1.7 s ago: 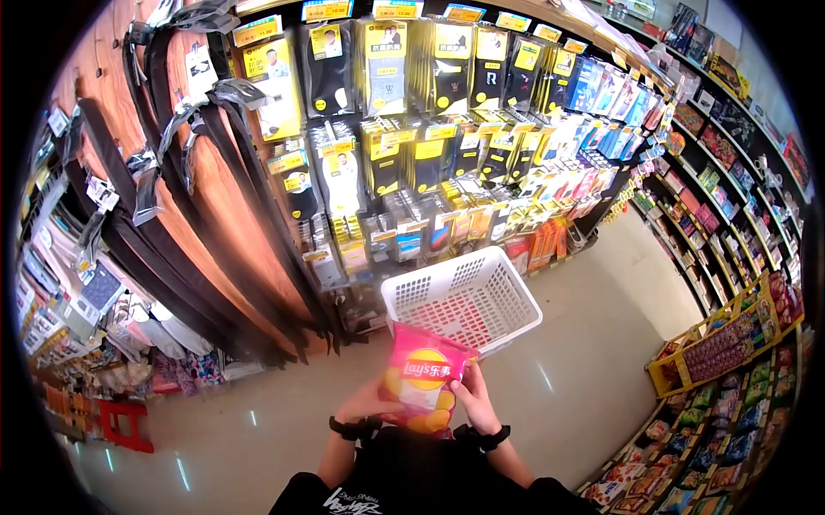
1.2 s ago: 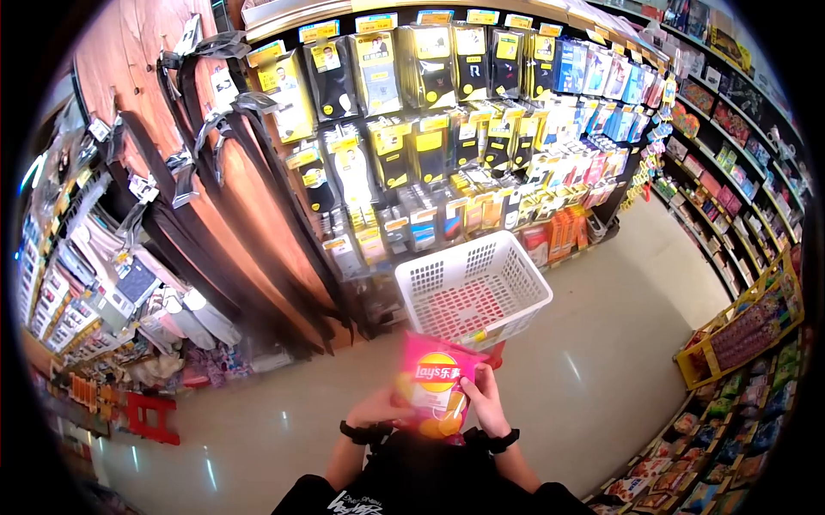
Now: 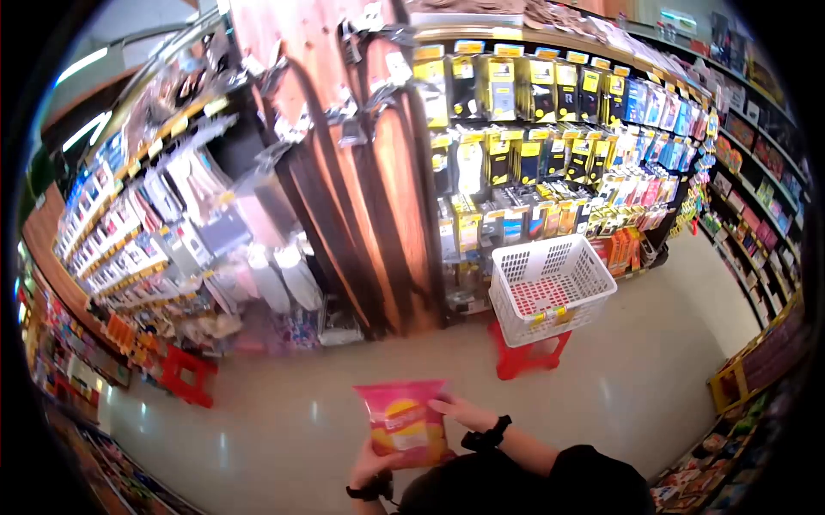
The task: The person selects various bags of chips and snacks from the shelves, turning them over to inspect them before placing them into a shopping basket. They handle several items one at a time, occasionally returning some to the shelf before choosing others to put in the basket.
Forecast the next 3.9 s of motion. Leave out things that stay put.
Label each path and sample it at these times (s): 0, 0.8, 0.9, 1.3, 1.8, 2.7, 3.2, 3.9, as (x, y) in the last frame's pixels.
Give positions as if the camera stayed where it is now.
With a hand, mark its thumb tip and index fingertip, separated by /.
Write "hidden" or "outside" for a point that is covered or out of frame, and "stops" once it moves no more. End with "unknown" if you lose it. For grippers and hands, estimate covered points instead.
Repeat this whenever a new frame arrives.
pink Lay's chip bag: (406, 422) outside outside outside outside hidden hidden hidden
left hand: (404, 451)/(391, 427) outside outside outside outside unknown
right hand: (430, 400)/(423, 391) (275, 502)/(277, 495) (266, 505)/(272, 498) (219, 506)/(222, 511) outside unknown

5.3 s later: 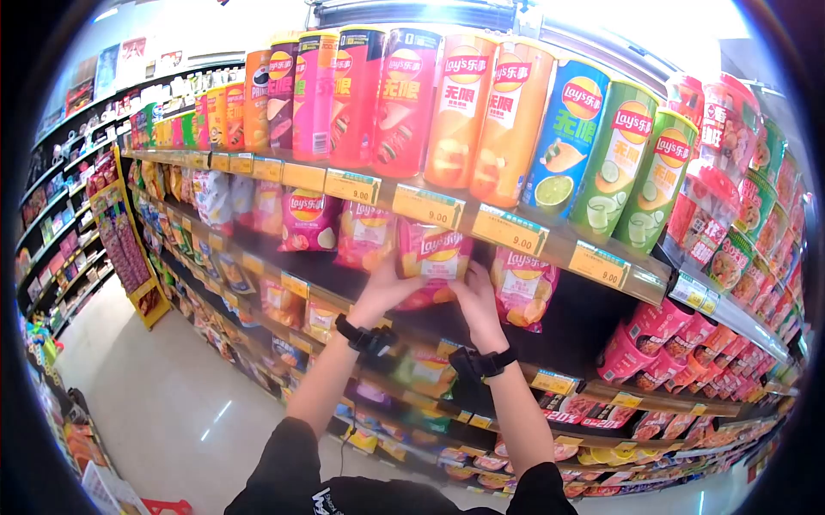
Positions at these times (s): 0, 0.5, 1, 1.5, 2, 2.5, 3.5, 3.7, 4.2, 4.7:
pink Lay's chip bag: (432, 261) (402, 388) (335, 459) (203, 473) (153, 492) (107, 437) hidden hidden hidden hidden
left hand: (427, 275)/(415, 246) (390, 412)/(376, 384) (329, 487)/(294, 457) (208, 500)/(188, 479) (163, 510)/(150, 506) (109, 452)/(102, 454) unknown
right hand: (452, 275)/(467, 257) (431, 415)/(441, 386) (361, 480)/(353, 439) (225, 484)/(218, 444) (163, 488)/(152, 467) (118, 430)/(110, 420) unknown

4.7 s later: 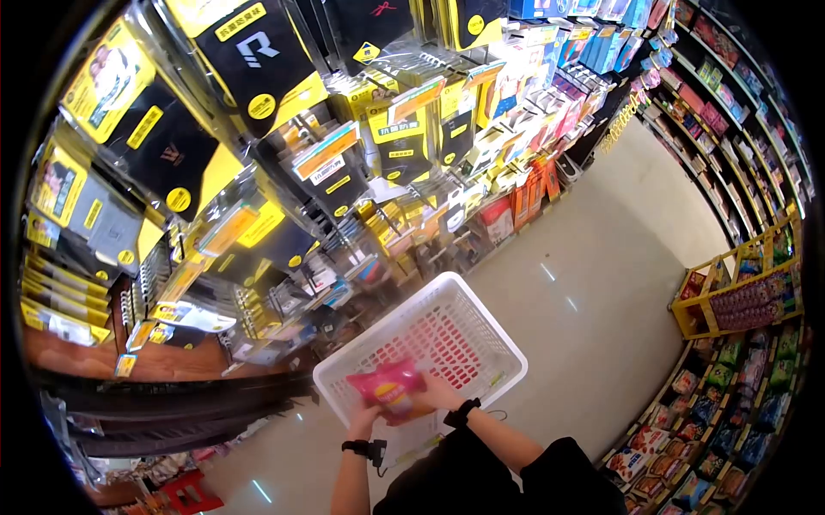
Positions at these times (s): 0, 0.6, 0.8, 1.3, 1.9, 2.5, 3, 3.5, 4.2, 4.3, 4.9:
pink Lay's chip bag: (392, 390) (379, 372) (373, 371) (367, 368) stops
left hand: (381, 404)/(380, 388) (367, 381)/(361, 375) (361, 379)/(356, 374) (366, 392)/(356, 388) (352, 439)/(358, 430) outside outside outside outside outside unknown
right hand: (409, 391)/(414, 372) (392, 368)/(391, 356) (387, 367)/(386, 352) (381, 367)/(389, 351) (384, 409)/(383, 406) outside outside outside outside outside unknown

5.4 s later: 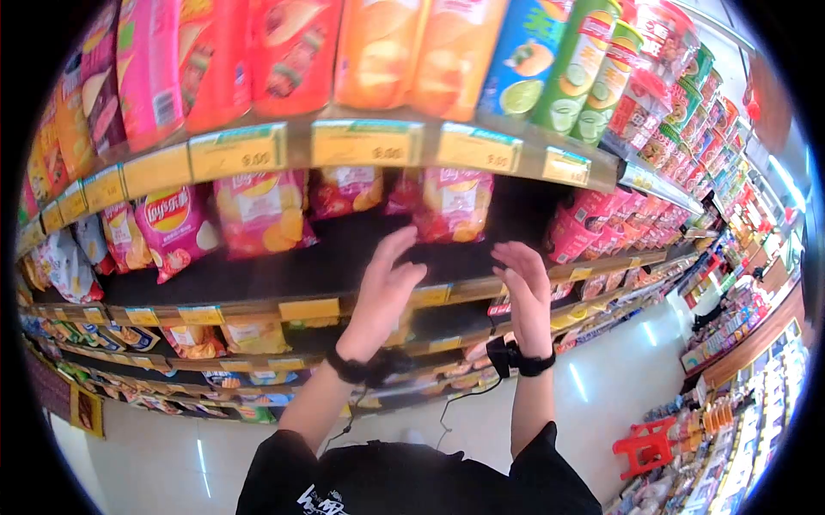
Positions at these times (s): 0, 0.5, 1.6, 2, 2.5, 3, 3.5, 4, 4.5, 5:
pink Lay's chip bag: (454, 203) (462, 209) outside outside outside hidden hidden hidden hidden hidden
left hand: (418, 265)/(417, 230) (462, 225)/(446, 201) outside outside outside unknown
right hand: (507, 271)/(511, 243) (491, 245)/(498, 213) (405, 500)/(381, 473) outside outside unknown

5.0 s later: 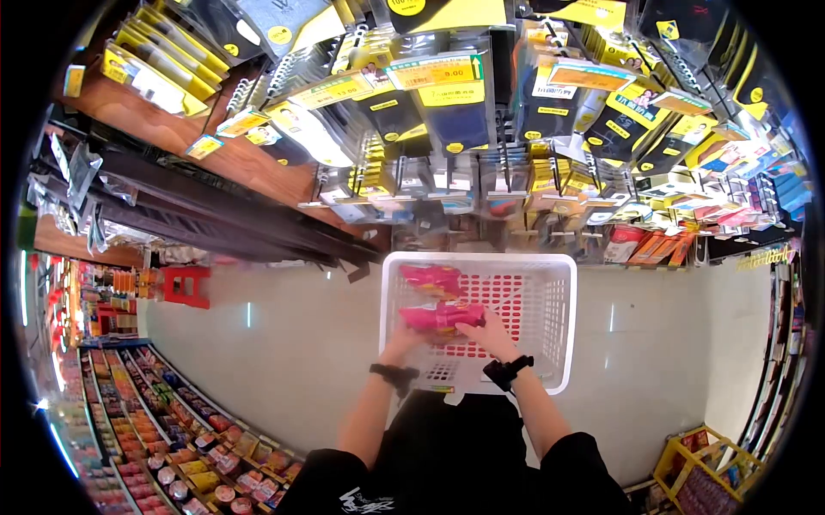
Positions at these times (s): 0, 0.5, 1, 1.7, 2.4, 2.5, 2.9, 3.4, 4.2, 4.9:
pink Lay's chip bag: (442, 322) (429, 307) (432, 307) stops
left hand: (435, 334)/(428, 308) (417, 307)/(410, 298) (421, 326)/(422, 316) (406, 309)/(418, 302) (355, 360)/(361, 362) (367, 371)/(370, 371) (391, 390)/(392, 390) (439, 428)/(437, 425) (457, 487)/(459, 480) outside
right hand: (460, 324)/(466, 310) (439, 314)/(443, 297) (448, 309)/(463, 298) (483, 307)/(484, 303) (476, 478)/(478, 479) (462, 489)/(464, 490) (444, 490)/(449, 486) outside/(408, 514) (365, 490)/(365, 485) outside

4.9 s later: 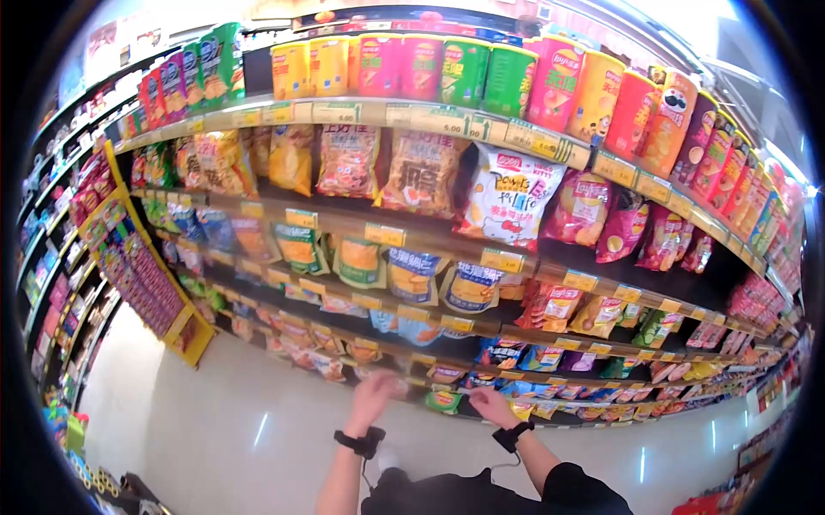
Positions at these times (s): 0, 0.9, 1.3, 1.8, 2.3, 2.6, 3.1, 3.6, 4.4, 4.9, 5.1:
white Hello Kitty snack bag: (508, 196) (513, 194) (520, 199) (459, 349) (353, 485) outside outside hidden hidden outside outside
left hand: (388, 379)/(393, 374) (491, 224)/(469, 187) (518, 212)/(495, 182) (470, 390)/(436, 366) (362, 507)/(334, 487) outside outside unknown
right hand: (472, 399)/(471, 392) (520, 229)/(551, 200) (537, 233)/(550, 205) (498, 377)/(484, 328) (401, 498)/(367, 446) outside outside unknown

